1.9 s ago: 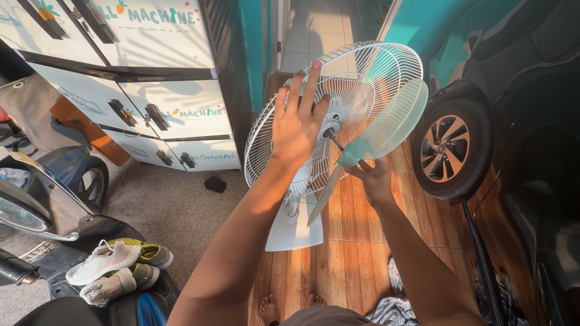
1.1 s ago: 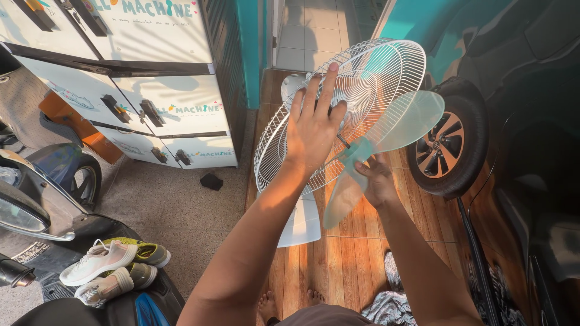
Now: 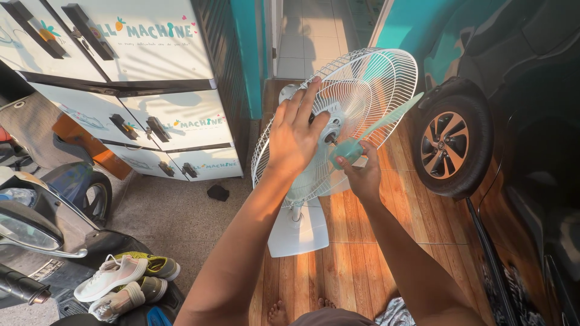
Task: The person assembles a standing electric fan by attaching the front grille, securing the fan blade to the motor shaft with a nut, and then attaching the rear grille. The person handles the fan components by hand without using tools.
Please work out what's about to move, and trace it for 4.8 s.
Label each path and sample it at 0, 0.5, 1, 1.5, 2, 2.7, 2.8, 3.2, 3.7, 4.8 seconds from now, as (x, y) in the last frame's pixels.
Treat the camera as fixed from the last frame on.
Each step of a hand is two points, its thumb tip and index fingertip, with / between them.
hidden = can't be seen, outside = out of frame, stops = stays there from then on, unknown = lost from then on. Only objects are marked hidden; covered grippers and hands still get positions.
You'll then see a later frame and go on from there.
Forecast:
white standing fan with wire grille: (326, 132) (325, 131) (324, 131) (323, 131) (321, 131) (320, 130) (321, 130) (322, 131) (321, 132) (319, 122)
translucent green fan blade: (346, 152) (340, 152) (337, 150) (335, 149) (332, 147) (330, 144) (329, 144) (328, 143) (327, 144) (326, 133)
left hand: (320, 122)/(320, 119) (307, 120)/(309, 123) (302, 115)/(303, 117) (301, 115)/(302, 117) (299, 119)/(301, 120) (299, 119)/(300, 120) (301, 118)/(299, 120) (303, 117)/(301, 122) (298, 121)/(298, 124) (302, 117)/(298, 124)
right hand: (338, 158)/(359, 141) (327, 166)/(355, 140) (323, 165)/(350, 136) (321, 164)/(349, 135) (320, 164)/(345, 132) (317, 159)/(345, 132) (318, 159)/(345, 132) (318, 159)/(343, 130) (318, 162)/(337, 126) (313, 152)/(338, 121)

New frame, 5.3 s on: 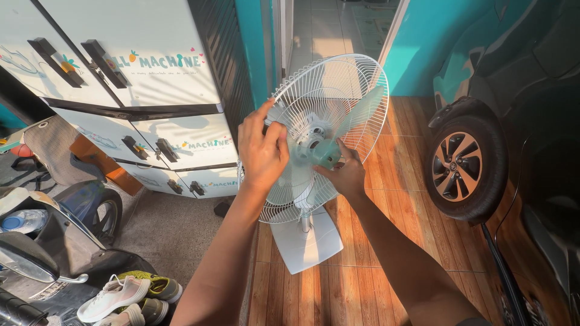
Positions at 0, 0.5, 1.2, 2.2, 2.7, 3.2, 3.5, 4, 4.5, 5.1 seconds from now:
white standing fan with wire grille: (310, 145) (314, 144) (317, 143) (313, 140) (314, 139) (314, 142) (314, 142) (312, 136) (315, 134) (322, 134)
translucent green fan blade: (326, 153) (326, 155) (324, 156) (322, 152) (326, 148) (330, 137) (339, 139) (341, 139) (353, 142) (359, 145)
left hand: (280, 132)/(279, 134) (301, 99)/(301, 67) (302, 99)/(307, 80) (306, 103)/(311, 77) (302, 103)/(310, 90) (317, 189)/(314, 163) (344, 197)/(356, 181) (315, 182)/(326, 169) (316, 169)/(316, 149) (330, 168)/(321, 143)
right hand: (314, 169)/(338, 138) (315, 172)/(338, 140) (317, 174)/(336, 144) (315, 167)/(331, 137) (322, 166)/(337, 133) (334, 149)/(349, 127) (340, 146)/(343, 139) (346, 136)/(351, 136) (354, 141)/(369, 133) (361, 145)/(373, 132)

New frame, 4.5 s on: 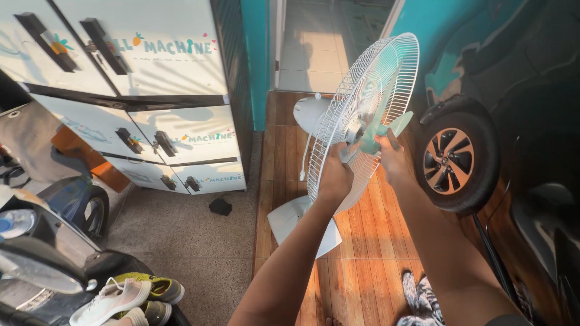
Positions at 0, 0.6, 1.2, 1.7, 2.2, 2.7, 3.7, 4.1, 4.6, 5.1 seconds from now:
white standing fan with wire grille: (346, 129) (351, 129) (344, 125) (352, 122) (349, 132) (349, 132) (349, 132) (349, 131) (360, 136) (354, 134)
translucent green fan blade: (373, 138) (379, 140) (368, 134) (359, 130) (357, 139) (364, 139) (351, 141) (359, 141) stops
black blade lock nut: hidden (384, 153) (382, 145) (374, 140) (382, 145) (376, 169) (376, 146) (378, 147) (375, 149) (377, 152)
left hand: (342, 165)/(342, 144) (356, 163)/(346, 138) (368, 150)/(346, 134) (332, 158)/(325, 162) (326, 176)/(345, 181) (357, 150)/(351, 145) (343, 159)/(333, 149) (345, 164)/(343, 152) (340, 160)/(341, 149) (349, 139)/(336, 150)
right hand: (376, 137)/(388, 128) (383, 141)/(392, 128) (369, 150)/(384, 123) (356, 148)/(373, 117) (367, 151)/(376, 122) (382, 180)/(371, 161) (358, 163)/(371, 127) (357, 160)/(375, 126) (356, 160)/(371, 125) (389, 145)/(376, 140)

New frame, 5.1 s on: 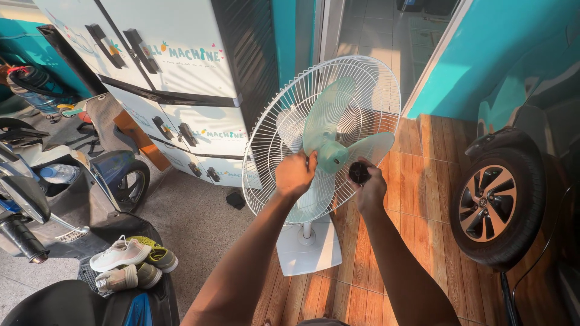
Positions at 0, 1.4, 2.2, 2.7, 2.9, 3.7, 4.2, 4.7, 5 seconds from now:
white standing fan with wire grille: (308, 147) (315, 150) (315, 145) (318, 135) (314, 137) (317, 146) (318, 150) (321, 155) (321, 155)
black blade lock nut: (359, 172) (345, 165) (342, 168) (336, 169) (336, 167) (344, 171) (345, 170) (347, 177) (347, 176)
left hand: (316, 153)/(306, 161) (318, 116)/(333, 91) (302, 83)/(297, 72) (306, 98)/(306, 78) (307, 97)/(309, 78) (300, 101)/(287, 70) (274, 115)/(280, 98) (282, 112)/(284, 104) (280, 112)/(283, 108)
right hand: (371, 167)/(361, 160) (321, 177)/(345, 144) (319, 172)/(346, 145) (314, 167)/(345, 148) (316, 174)/(336, 143) (319, 172)/(350, 150) (320, 173)/(349, 152) (326, 183)/(351, 158) (328, 184)/(350, 157)

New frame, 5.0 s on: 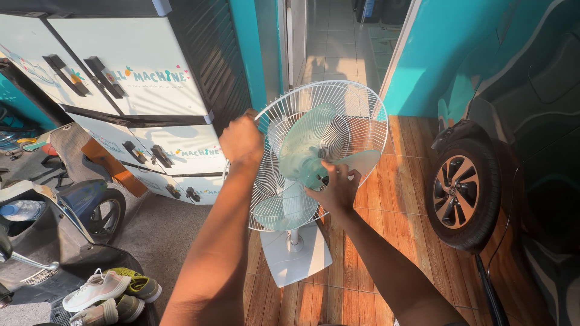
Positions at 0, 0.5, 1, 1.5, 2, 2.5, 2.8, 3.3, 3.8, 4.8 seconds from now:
black blade lock nut: (324, 181) (323, 183) (322, 179) (322, 174) (342, 180) (333, 167) (325, 167) (328, 170) (328, 170) (320, 170)
left hand: (253, 126)/(256, 122) (254, 128)/(239, 104) (252, 133)/(256, 123) (270, 124)/(255, 124) (303, 154)/(301, 143) (305, 160)/(292, 160) (310, 163)/(294, 164) (309, 162)/(296, 164) (304, 167)/(296, 161) (290, 176)/(297, 161)
right hand: (308, 191)/(325, 163) (303, 187)/(328, 157) (300, 181)/(323, 157) (301, 173)/(325, 160) (353, 174)/(344, 166) (323, 171)/(340, 162) (315, 174)/(330, 163) (319, 179)/(331, 165) (327, 179)/(336, 166) (313, 180)/(323, 163)

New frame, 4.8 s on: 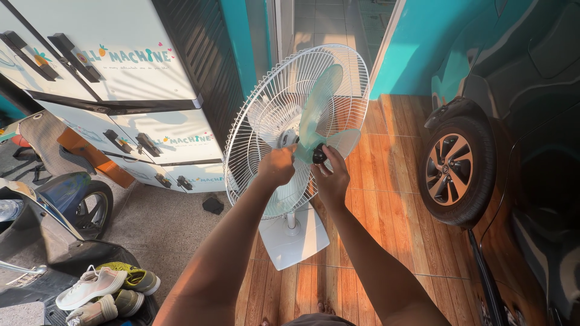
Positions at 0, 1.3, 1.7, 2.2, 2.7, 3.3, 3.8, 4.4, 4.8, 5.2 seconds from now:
left hand: (287, 162)/(294, 145) (309, 155)/(291, 147) (307, 153)/(292, 145) (306, 155)/(291, 145) stops
right hand: (312, 165)/(322, 147) (313, 162)/(317, 147) (320, 154)/(322, 154) (319, 154)/(325, 151) (316, 154)/(323, 141) (326, 146)/(328, 140) (319, 153)/(320, 144) (321, 150)/(322, 142) (310, 158)/(313, 150) (316, 155)/(321, 149)

